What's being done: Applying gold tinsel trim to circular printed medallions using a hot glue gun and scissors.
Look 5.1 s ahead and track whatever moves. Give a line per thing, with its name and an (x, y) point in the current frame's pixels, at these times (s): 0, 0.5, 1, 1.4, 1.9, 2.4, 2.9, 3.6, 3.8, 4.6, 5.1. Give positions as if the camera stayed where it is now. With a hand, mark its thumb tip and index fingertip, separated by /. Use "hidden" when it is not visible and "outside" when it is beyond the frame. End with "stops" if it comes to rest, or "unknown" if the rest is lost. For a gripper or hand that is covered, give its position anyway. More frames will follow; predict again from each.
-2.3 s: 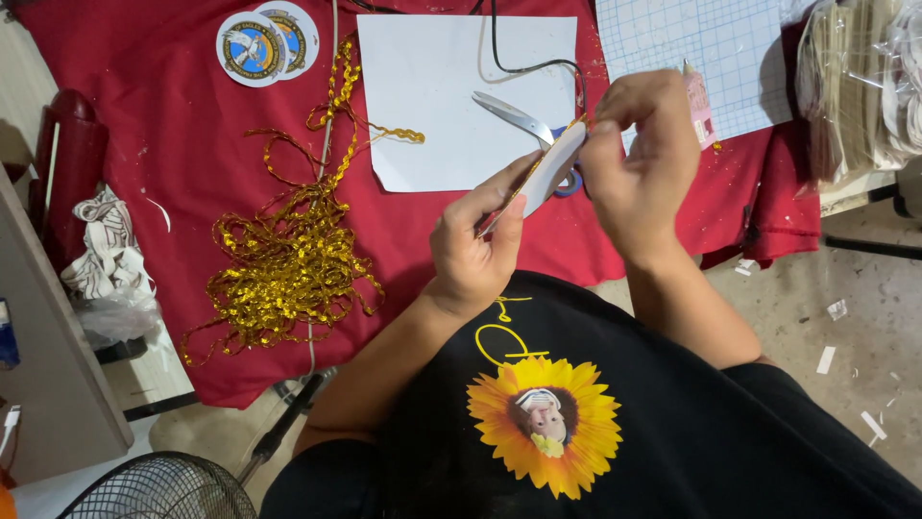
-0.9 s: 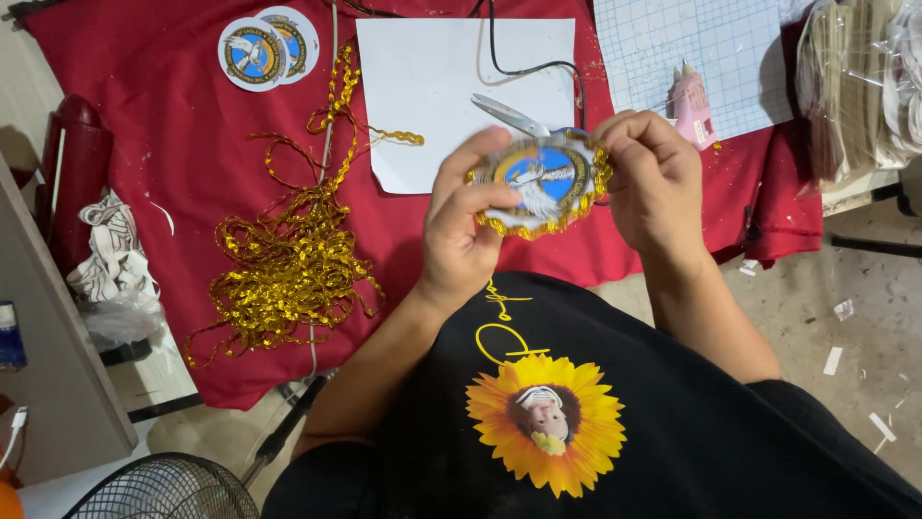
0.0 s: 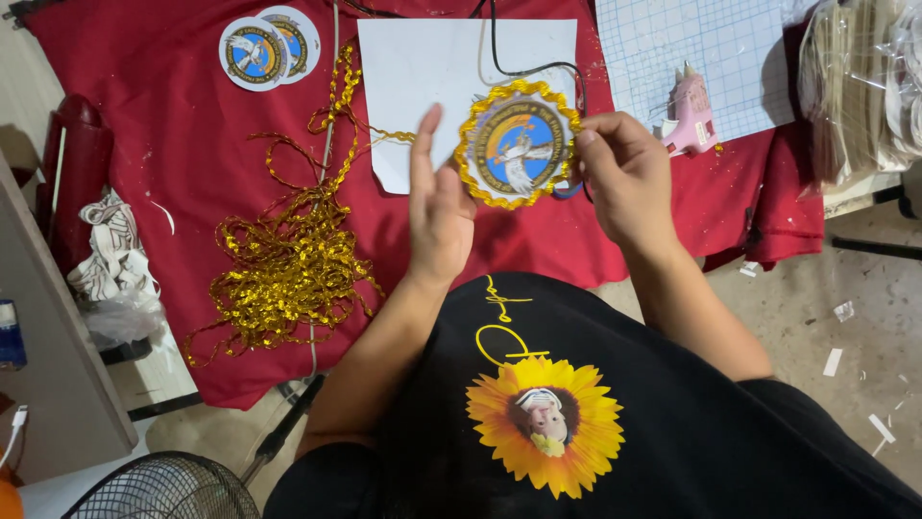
round printed medallion with gold trim: (519, 144) (492, 147) (487, 153) (497, 156) (498, 154) (496, 154) (494, 153) (473, 138) (442, 146) (459, 149) (459, 149)
blue-handled scissors: (568, 185) (559, 157) (565, 165) (588, 187) (585, 187) (584, 179) (578, 184) (579, 145) (576, 144) (613, 138) (565, 139)
left hand: (454, 172)/(436, 111) (473, 159)/(434, 108) (468, 161)/(436, 109) (475, 165)/(443, 106) (476, 167)/(441, 109) (474, 166)/(439, 110) (475, 166)/(441, 110) (497, 140)/(477, 108) (534, 139)/(515, 124) (443, 81)/(446, 83) (623, 147)/(612, 138)
right hand: (586, 135)/(580, 132) (587, 144)/(594, 162) (570, 186)/(575, 171) (635, 280)/(567, 223) (624, 289)/(568, 223) (617, 273)/(577, 228) (603, 269)/(576, 228) (594, 195)/(612, 151) (585, 191)/(609, 147) (618, 194)/(641, 154) (579, 210)/(593, 178)

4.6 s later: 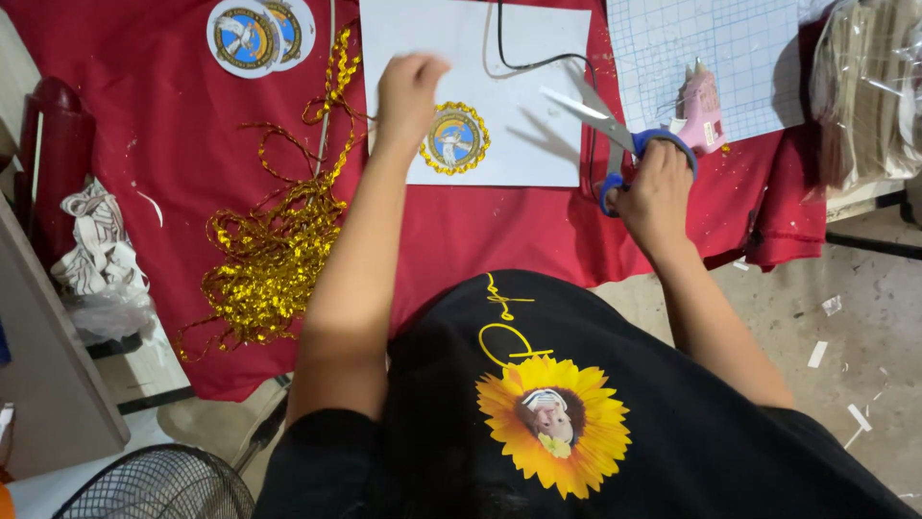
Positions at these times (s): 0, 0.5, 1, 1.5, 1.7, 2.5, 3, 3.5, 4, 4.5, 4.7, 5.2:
round printed medallion with gold trim: (454, 138) (454, 138) (454, 138) (463, 137) (459, 137) (450, 116) (462, 103) (444, 91) (474, 99) (451, 93) (442, 93) (450, 92)
blue-handled scissors: (619, 136) (560, 137) (557, 164) stops
left hand: (440, 65)/(443, 67) (627, 141)/(616, 131) (451, 122)/(445, 97) (466, 124)/(465, 93) (449, 124)/(437, 87) (425, 110)/(418, 102) (445, 136)/(439, 115) (445, 130)/(448, 111) (482, 144)/(481, 136) (450, 135)/(447, 137) stops
right hand: (618, 189)/(645, 150) (578, 205)/(593, 172) (527, 156)/(528, 157) (530, 153)/(517, 150) (515, 140)/(510, 147) (527, 125)/(531, 122) (538, 97)/(532, 99) (530, 111)/(528, 103) (528, 91)/(521, 91) (586, 74)/(584, 88) (580, 98)/(577, 120) (532, 124)/(532, 117)

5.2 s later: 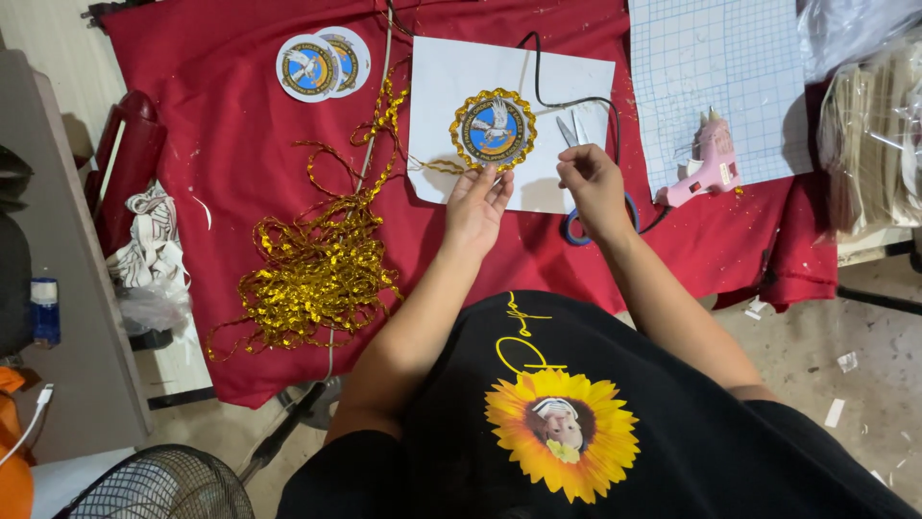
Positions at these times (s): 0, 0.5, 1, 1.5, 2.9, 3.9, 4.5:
round printed medallion with gold trim: (493, 131) (502, 132) (505, 129) (516, 126) (515, 133) hidden hidden
left hand: (490, 169)/(487, 170) (496, 171)/(496, 170) (498, 170)/(498, 169) (505, 168)/(506, 168) (462, 125)/(476, 124) (486, 165)/(477, 176) (511, 186)/(507, 175)
right hand: (562, 164)/(562, 159) (566, 156)/(569, 156) (570, 155)/(565, 148) (579, 141)/(568, 144) (550, 139)/(544, 142) outside (543, 173)/(533, 169)

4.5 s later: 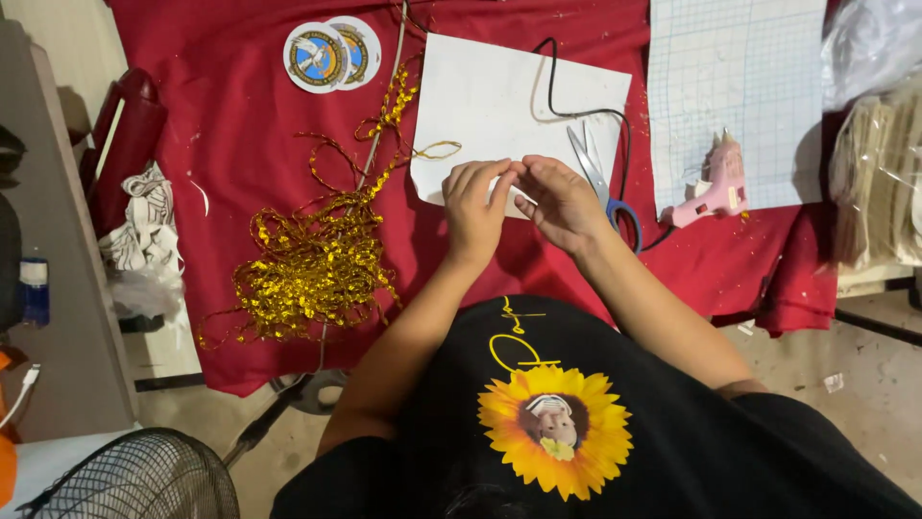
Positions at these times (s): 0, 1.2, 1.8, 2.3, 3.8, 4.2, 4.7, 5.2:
tangled gold tinsel trim: (314, 264) (314, 264) (303, 265) (298, 280) (345, 266) (347, 264) (327, 265) (337, 263)
left hand: (510, 174)/(507, 164) (506, 207)/(499, 204) (373, 187)/(372, 177) (375, 215)/(372, 193) (354, 212)/(351, 210) (361, 212)/(356, 211) (499, 167)/(498, 161) (487, 160)/(484, 159)
right hand: (541, 165)/(532, 162) (554, 198)/(563, 204) (538, 178)/(543, 182) (433, 202)/(420, 188) (524, 166)/(525, 164) (542, 163)/(540, 159) (512, 164)/(511, 161) (549, 174)/(553, 182)

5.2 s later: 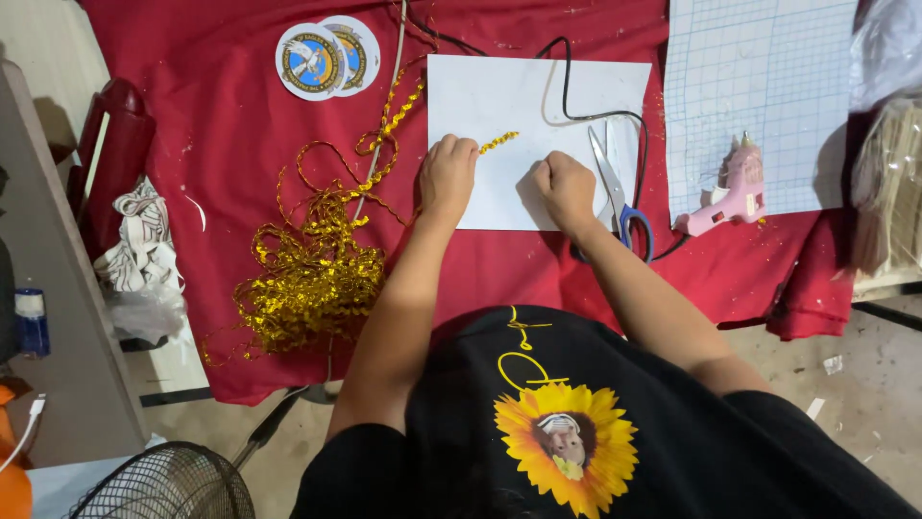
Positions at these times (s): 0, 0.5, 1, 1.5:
left hand: (476, 152)/(473, 150) (522, 163)/(528, 158) (484, 151)/(490, 158) (513, 208)/(509, 188)
right hand: (543, 165)/(548, 173) (530, 167)/(544, 175) (530, 168)/(542, 173) (562, 158)/(537, 159)

